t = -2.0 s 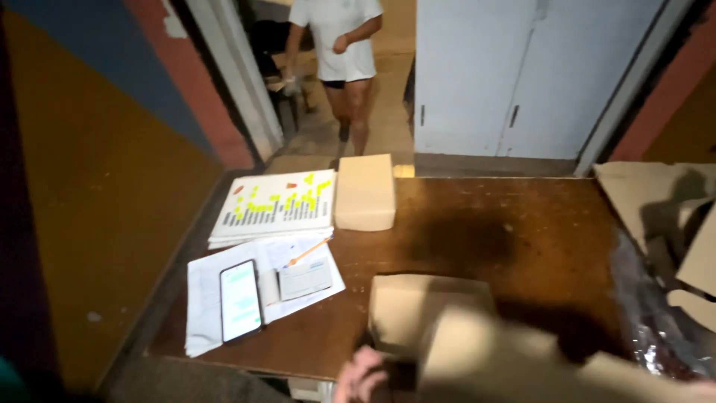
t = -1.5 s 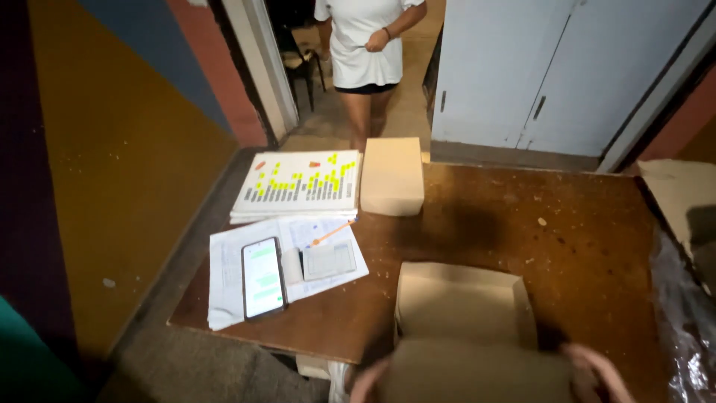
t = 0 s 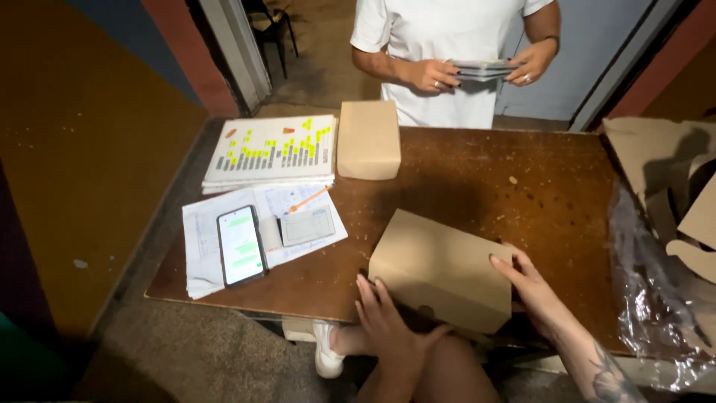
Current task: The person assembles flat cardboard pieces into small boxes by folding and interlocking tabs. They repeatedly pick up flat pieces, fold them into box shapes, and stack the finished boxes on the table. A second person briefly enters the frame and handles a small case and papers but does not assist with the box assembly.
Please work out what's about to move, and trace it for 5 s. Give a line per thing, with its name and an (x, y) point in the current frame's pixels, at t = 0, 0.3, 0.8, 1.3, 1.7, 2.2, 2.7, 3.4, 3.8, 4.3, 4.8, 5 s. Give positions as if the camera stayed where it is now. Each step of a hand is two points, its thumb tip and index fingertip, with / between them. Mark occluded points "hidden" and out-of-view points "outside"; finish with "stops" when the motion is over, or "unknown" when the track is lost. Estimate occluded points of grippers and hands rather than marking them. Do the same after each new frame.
cardboard box lid: (442, 271) (447, 259) (439, 256) (440, 261) (440, 250) (451, 250) (482, 238) (507, 234) (523, 244) (514, 266) (486, 296) (477, 298)
cardboard box base tray: hidden hidden hidden hidden hidden hidden (437, 232) (468, 242) (480, 248) hidden hidden hidden
left hand: (456, 323)/(376, 281) (457, 317)/(380, 278) (463, 327)/(384, 275) (470, 334)/(393, 281) (457, 316)/(424, 293) (396, 266)/(384, 240) (443, 277)/(442, 254) (482, 285)/(491, 274) (503, 296)/(512, 280) (474, 310)/(439, 279) (431, 328)/(399, 264) (423, 313)/(385, 257)
right hand: (496, 257)/(494, 249) (495, 272)/(514, 244) (492, 285)/(501, 259) (492, 288)/(492, 267) (478, 294)/(484, 269) (492, 287)/(500, 265) (517, 298)/(525, 257) (509, 281)/(540, 256) (519, 291)/(562, 269) (471, 337)/(486, 299) (537, 307)/(548, 280) (532, 316)/(544, 281)

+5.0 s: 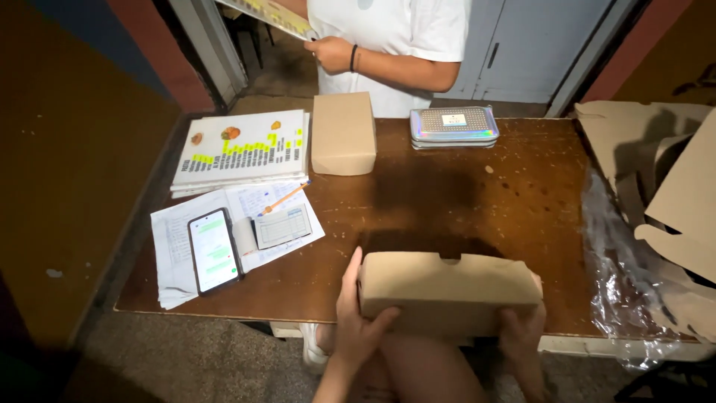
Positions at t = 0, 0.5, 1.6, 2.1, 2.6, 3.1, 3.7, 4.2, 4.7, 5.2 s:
cardboard box lid: (450, 291) (427, 291) (550, 197) stops
closed cardboard box: (343, 133) (343, 133) (349, 136) (401, 197) (437, 269) (533, 204) (564, 145) stops
cardboard blank with hooked tabs: (687, 190) (687, 190) (687, 190) (687, 190) (687, 190) (687, 190) (687, 190) outside (608, 362) (398, 274)
left hand: (397, 310)/(359, 254) (376, 300)/(347, 260) (352, 157)/(318, 142) (371, 255)/(358, 232) (395, 336)/(370, 276) (481, 261)/(476, 212) (519, 220)/(500, 169) (449, 318)/(447, 322) (463, 369)/(433, 303) (347, 297)/(332, 264)
right hand: (506, 304)/(518, 268) (473, 294)/(497, 261) (356, 164)/(377, 144) (426, 272)/(443, 237) (433, 366)/(451, 334) (558, 272)/(588, 231) (590, 241)/(605, 217) outside outside (448, 351)/(441, 315)

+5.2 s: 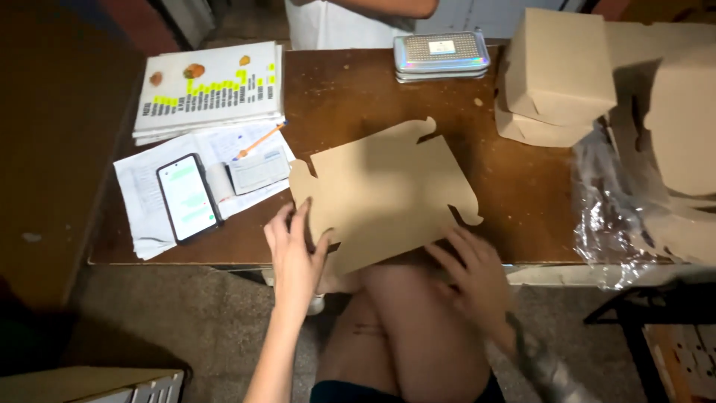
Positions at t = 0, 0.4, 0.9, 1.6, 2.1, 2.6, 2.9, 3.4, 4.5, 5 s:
cardboard blank with hooked tabs: (383, 199) (387, 197) (389, 193) (389, 198) (401, 203) (422, 203) (435, 202) (402, 201) (399, 197) (436, 228)
left hand: (333, 233)/(315, 200) (360, 274)/(363, 245) (358, 235)/(346, 219) (347, 272)/(351, 268) (334, 273)/(346, 271) (346, 254)/(346, 256) (398, 279)/(413, 253) (380, 279)/(374, 273) (394, 275)/(396, 269) (349, 268)/(366, 255)
right hand: (434, 279)/(428, 246) (423, 271)/(414, 226) (425, 227)/(428, 218) (436, 262)/(439, 262) (483, 264)/(470, 248) (477, 284)/(480, 277) (432, 303)/(431, 297) (444, 277)/(439, 263) (453, 253)/(460, 251) (479, 301)/(485, 254)

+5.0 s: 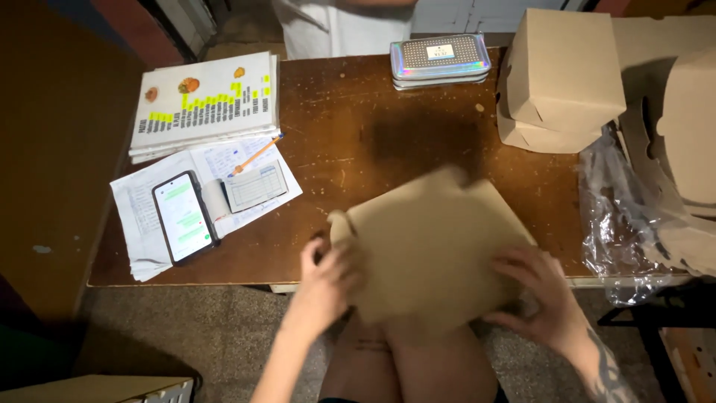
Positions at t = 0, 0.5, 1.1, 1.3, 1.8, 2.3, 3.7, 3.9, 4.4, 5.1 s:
cardboard blank with hooked tabs: (434, 252) (418, 248) (412, 220) (412, 220) (412, 219) (408, 232) (406, 210) (397, 207) (423, 232) (420, 214)
left hand: (349, 284)/(366, 272) (379, 337)/(389, 315) (368, 251)/(348, 243) (369, 253)/(348, 234) (419, 281)/(417, 278) (413, 296)/(418, 280) (390, 272)/(377, 263) (401, 290)/(388, 290) (443, 313)/(451, 293) (453, 260)/(450, 268)
right hand: (484, 317)/(490, 268) (461, 317)/(447, 283) (450, 245)/(465, 240) (444, 262)/(456, 229) (504, 280)/(497, 260) (498, 258)/(500, 244) (447, 253)/(458, 249) (463, 253)/(468, 239) (498, 305)/(499, 294) (477, 277)/(476, 269)

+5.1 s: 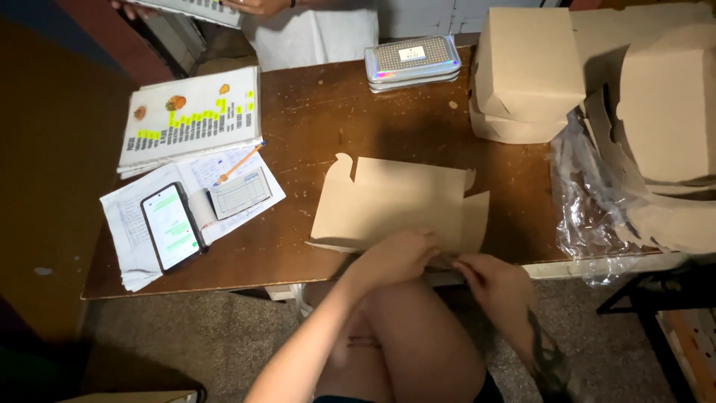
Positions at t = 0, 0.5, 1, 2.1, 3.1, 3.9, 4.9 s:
cardboard blank with hooked tabs: (401, 209) (408, 203) (412, 205) (384, 201) (388, 212) (381, 203) (388, 196)
left hand: (434, 252)/(432, 260) (376, 255)/(379, 251) (405, 300)/(412, 276) (412, 252)/(413, 245) (403, 266)/(412, 258) (425, 231)/(425, 233) (360, 261)/(374, 252)
right hand: (458, 267)/(458, 260) (479, 241)/(481, 232) (437, 289)/(433, 273) (444, 257)/(442, 259) (460, 256)/(455, 262) (433, 246)/(435, 245) (399, 271)/(395, 248)

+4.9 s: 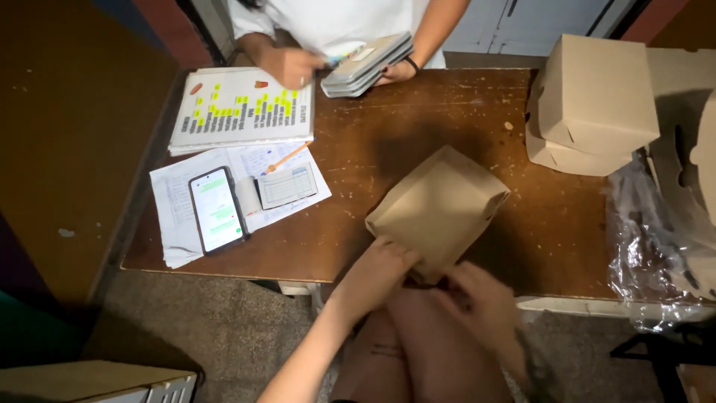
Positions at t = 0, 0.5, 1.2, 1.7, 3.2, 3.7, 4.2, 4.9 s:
cardboard blank with hooked tabs: (439, 210) (428, 211) (426, 208) (421, 202) (439, 227) (439, 227) (439, 227) (431, 234)
notched cardboard box lid: (703, 162) (703, 162) (703, 162) (703, 162) outside outside (551, 265) (490, 221)
left hand: (402, 273)/(417, 265) (422, 252)/(412, 263) (427, 257)/(420, 263) (425, 256)/(431, 264) (430, 298)/(446, 274) (445, 294)/(445, 276) (491, 330)/(462, 264) (458, 303)/(430, 217)
right hand: (443, 288)/(441, 264) (481, 272)/(473, 274) (470, 269)/(469, 265) (447, 272)/(449, 275) outside outside outside/(621, 367) (525, 246)/(517, 239)

